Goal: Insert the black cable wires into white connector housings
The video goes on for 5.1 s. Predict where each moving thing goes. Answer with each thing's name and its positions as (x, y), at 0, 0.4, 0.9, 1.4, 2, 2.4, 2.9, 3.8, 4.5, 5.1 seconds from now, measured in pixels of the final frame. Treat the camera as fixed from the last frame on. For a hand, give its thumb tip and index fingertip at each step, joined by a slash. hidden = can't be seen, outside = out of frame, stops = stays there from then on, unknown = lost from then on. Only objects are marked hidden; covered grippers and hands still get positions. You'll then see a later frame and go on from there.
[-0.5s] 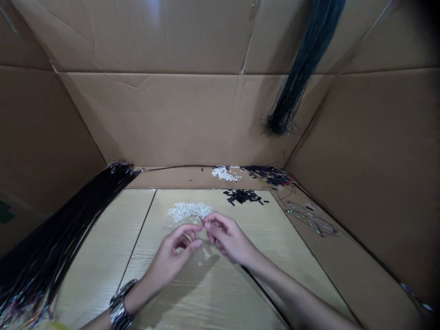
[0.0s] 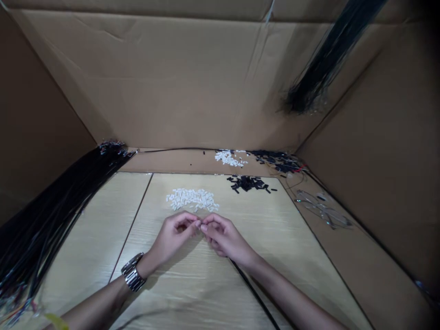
black cable: (239, 271) (234, 269) (234, 270) (235, 274) (236, 276) (238, 277) (238, 280) (241, 280) (249, 279) (250, 280)
left hand: (200, 223)/(200, 225) (197, 226)/(197, 229) (196, 229)/(195, 234) (198, 225)/(197, 227) (199, 227)/(199, 226) (198, 227)/(199, 226) (198, 227)/(197, 227) (192, 219)/(194, 212) (194, 212)/(196, 212) (201, 227)/(202, 228)

